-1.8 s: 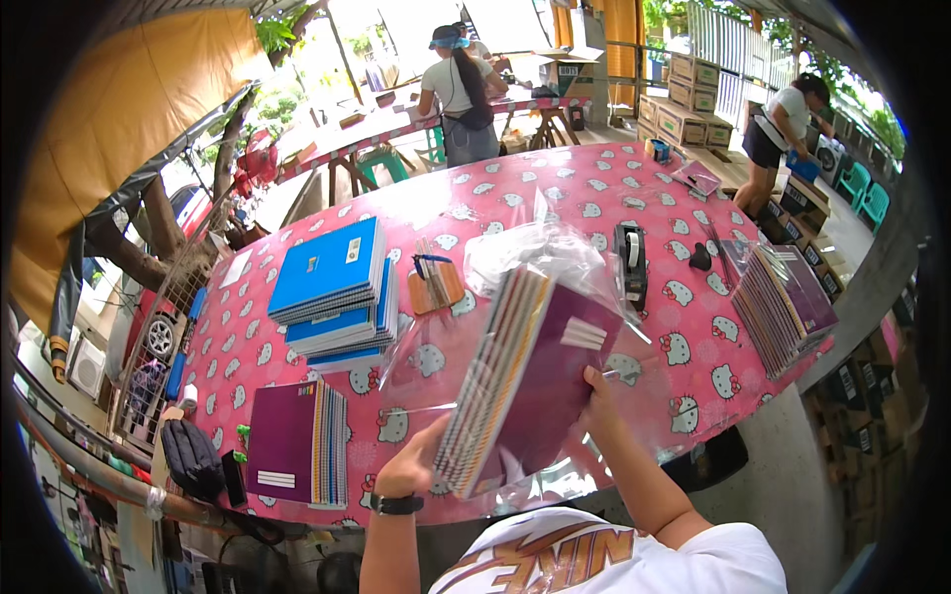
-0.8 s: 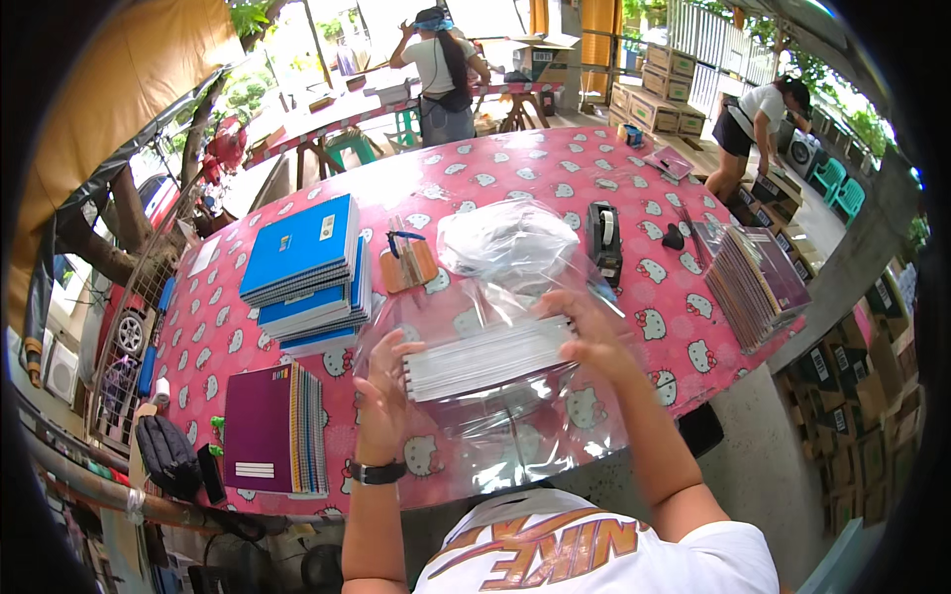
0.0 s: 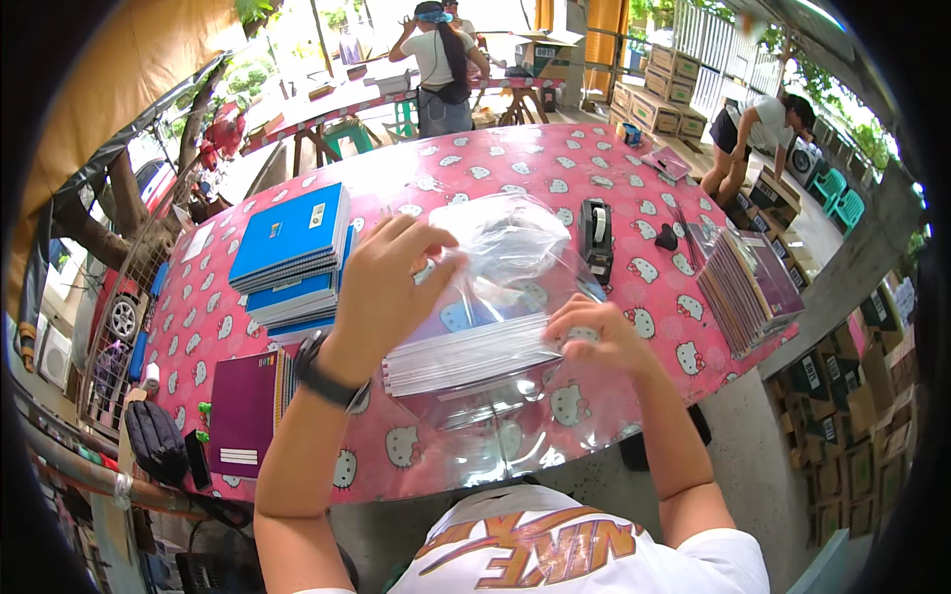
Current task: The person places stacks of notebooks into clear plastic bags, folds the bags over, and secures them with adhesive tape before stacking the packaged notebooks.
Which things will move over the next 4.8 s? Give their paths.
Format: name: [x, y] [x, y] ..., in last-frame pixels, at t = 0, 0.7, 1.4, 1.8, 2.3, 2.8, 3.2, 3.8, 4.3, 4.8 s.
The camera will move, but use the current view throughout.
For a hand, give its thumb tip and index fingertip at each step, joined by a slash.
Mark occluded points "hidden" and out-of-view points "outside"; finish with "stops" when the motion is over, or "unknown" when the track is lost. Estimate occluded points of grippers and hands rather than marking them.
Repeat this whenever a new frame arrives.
left hand: [451, 276]/[447, 264] [442, 435]/[425, 376] [480, 460]/[479, 366] [509, 445]/[475, 366] [504, 442]/[474, 370] [511, 437]/[485, 362] [509, 437]/[492, 358] [503, 429]/[485, 358] [499, 422]/[489, 356] [494, 425]/[485, 354]
right hand: [567, 343]/[554, 326] [541, 404]/[507, 373] [542, 414]/[479, 383] [582, 260]/[560, 241] [580, 249]/[583, 257] [587, 246]/[582, 252] [458, 354]/[489, 350] [530, 285]/[530, 309] [445, 359]/[484, 343] [465, 353]/[498, 342]

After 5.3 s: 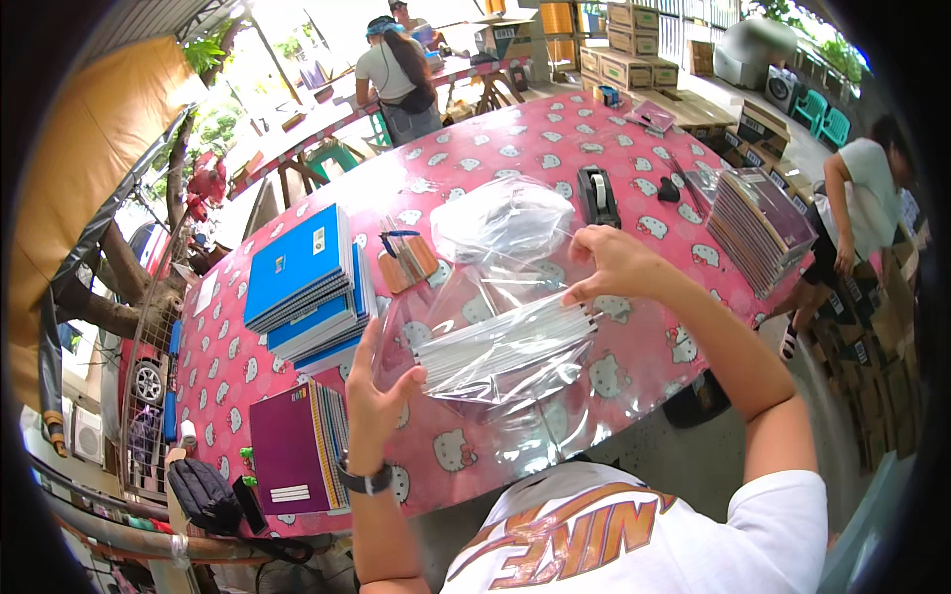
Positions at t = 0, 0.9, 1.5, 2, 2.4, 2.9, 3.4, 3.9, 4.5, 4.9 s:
plastic-wrapped stack of spiral notebooks: [502, 350] [521, 342] [499, 347] [493, 345] [493, 350] [468, 309] [481, 352] [486, 350] [497, 346] [504, 334]
left hand: [427, 366]/[386, 323] [417, 317]/[415, 273] [481, 395]/[489, 365] [477, 390]/[484, 374] [468, 350]/[457, 326] [443, 295]/[437, 292] [503, 430]/[499, 430] [511, 424]/[507, 422] [499, 413]/[436, 406] [495, 416]/[437, 411]
right hand: [561, 299]/[574, 270] [519, 309]/[509, 302] [552, 366]/[522, 349] [547, 366]/[535, 359] [514, 316]/[517, 286] [485, 282]/[490, 278] [529, 420]/[522, 408] [527, 420]/[532, 415] [519, 403]/[532, 384] [608, 212]/[616, 215]

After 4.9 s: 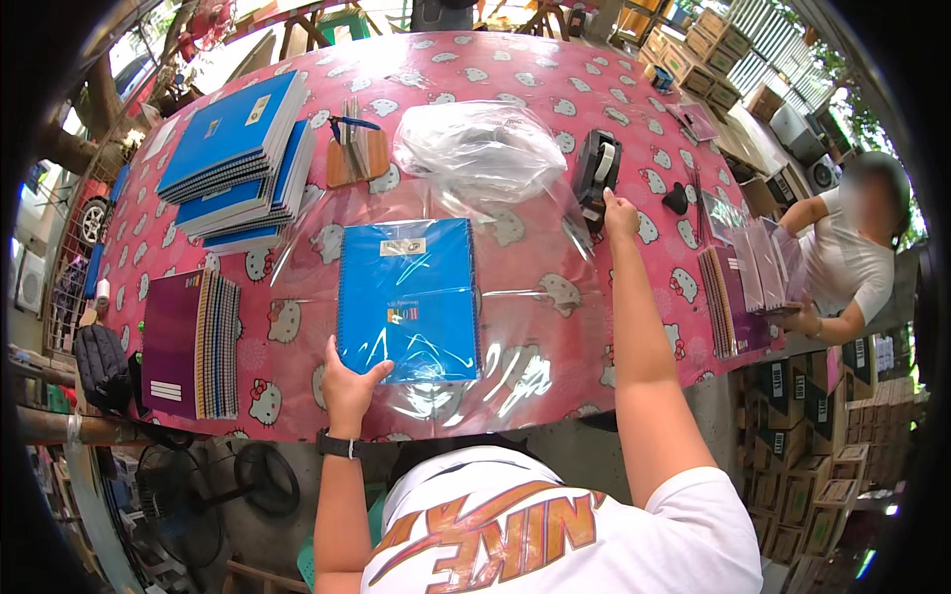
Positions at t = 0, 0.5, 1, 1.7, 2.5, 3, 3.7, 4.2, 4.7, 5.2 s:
plastic-wrapped stack of spiral notebooks: [407, 300] [403, 303] [390, 309] [440, 336] [755, 312] [739, 294] [725, 305] stops
stack of spiral notebooks with purple and blue covers: [186, 345] [186, 345] [186, 345] [186, 345] [186, 345] [186, 345] [189, 349] [212, 385] [303, 402] [434, 308]
left hand: [388, 364]/[329, 336] [388, 359]/[329, 332] [396, 361]/[340, 333] [361, 345]/[397, 314] [623, 336]/[620, 303] [269, 377]/[254, 351] [162, 363]/[168, 374] [190, 437]/[198, 436] [248, 429]/[204, 389] [380, 337]/[367, 288]
right hand: [606, 188]/[612, 195] [606, 233]/[611, 237] [420, 369]/[437, 333] [517, 398]/[517, 342] [789, 374]/[787, 364] [744, 285]/[743, 283] [209, 371]/[221, 364] [243, 394]/[260, 375] [399, 343]/[382, 375] [492, 343]/[515, 276]

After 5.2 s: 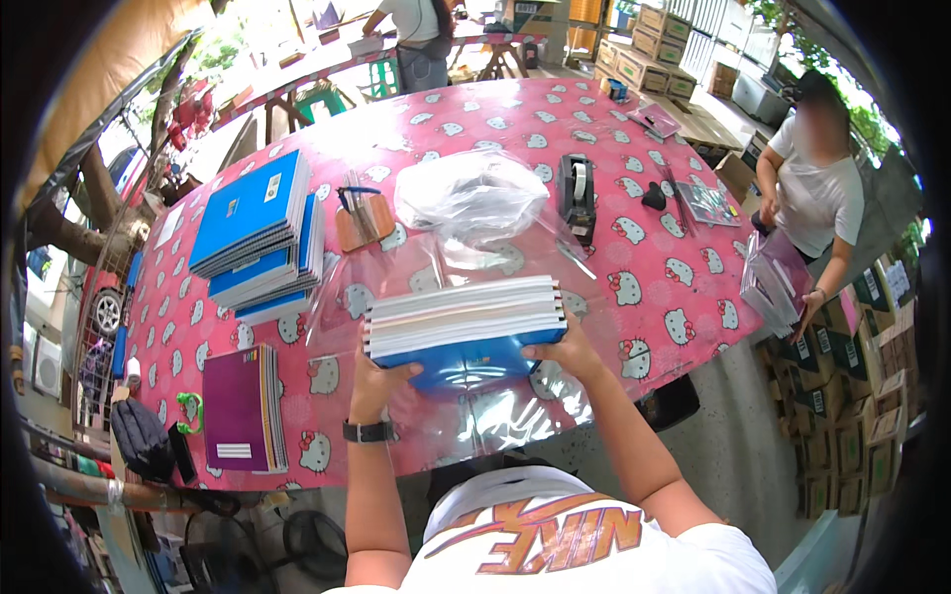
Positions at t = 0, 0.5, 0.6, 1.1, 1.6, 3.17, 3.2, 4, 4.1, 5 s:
clear plastic bag: [461, 275] [461, 275] [461, 275] [461, 275] [461, 275] [495, 333] [493, 333] [472, 329] [480, 330] [457, 337]
left hand: [423, 366]/[404, 326] [430, 380]/[418, 354] [430, 385]/[419, 364] [434, 370]/[420, 341] [431, 348]/[416, 330] [419, 327]/[403, 348] [420, 327]/[403, 347] [401, 277]/[360, 268] [421, 315]/[360, 302] [454, 357]/[386, 336]
right hand: [520, 354]/[530, 296] [515, 373]/[525, 300] [564, 360]/[547, 256] [391, 390]/[364, 287] [507, 351]/[516, 309] [601, 316]/[602, 315] [601, 315]/[602, 314] [481, 395]/[472, 386] [478, 399]/[468, 384] [450, 271]/[462, 238]

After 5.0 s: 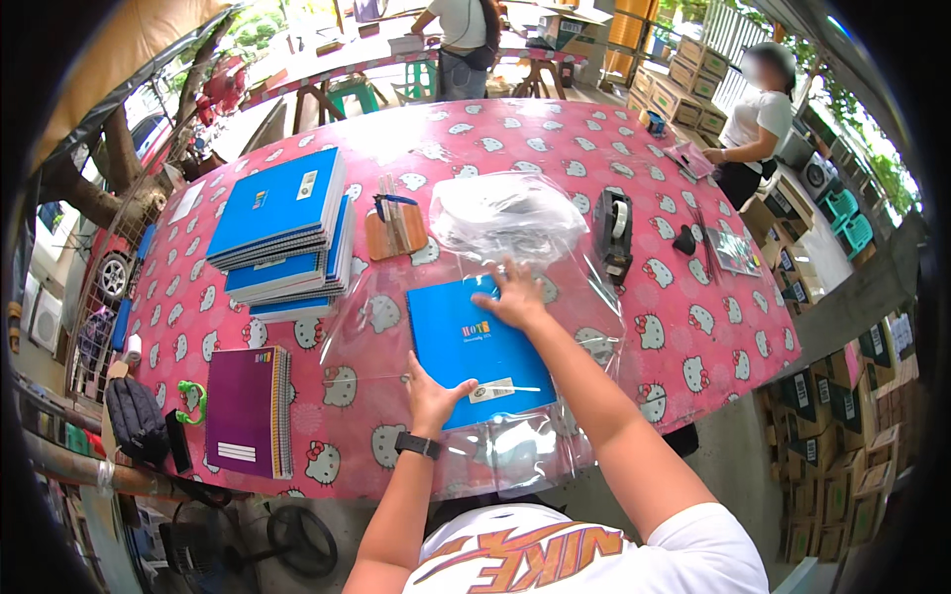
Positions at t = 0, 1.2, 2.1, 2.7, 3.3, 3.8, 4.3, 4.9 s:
clear plastic bag: [483, 364] [476, 369] [476, 369] [476, 369] [465, 371] [468, 363] [464, 368] [472, 369]
left hand: [476, 382]/[408, 352] [404, 359]/[410, 366] [415, 357]/[417, 374] [411, 357]/[421, 373] [349, 377]/[329, 373] [359, 373]/[348, 359] [338, 407]/[342, 408] [502, 403]/[500, 376]
right hand: [480, 294]/[496, 262] [523, 359]/[525, 345] [513, 362]/[536, 342] [514, 361]/[539, 337] unknown

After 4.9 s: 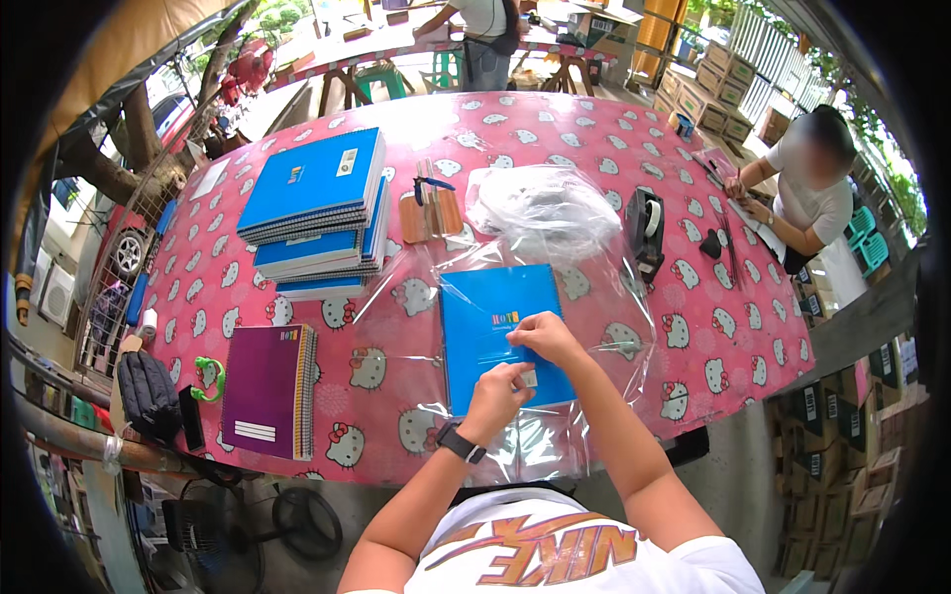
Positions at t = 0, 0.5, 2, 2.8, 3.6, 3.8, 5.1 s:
left hand: [532, 392]/[531, 365] [440, 264]/[434, 273] [516, 356]/[496, 346] [499, 348]/[495, 350] [472, 360]/[461, 316] [485, 361]/[478, 316] unknown
right hand: [504, 337]/[513, 341] [490, 344]/[501, 349] [504, 344]/[514, 347] [512, 343]/[520, 348] [512, 387]/[508, 313] [504, 385]/[503, 309] [646, 259]/[656, 257]

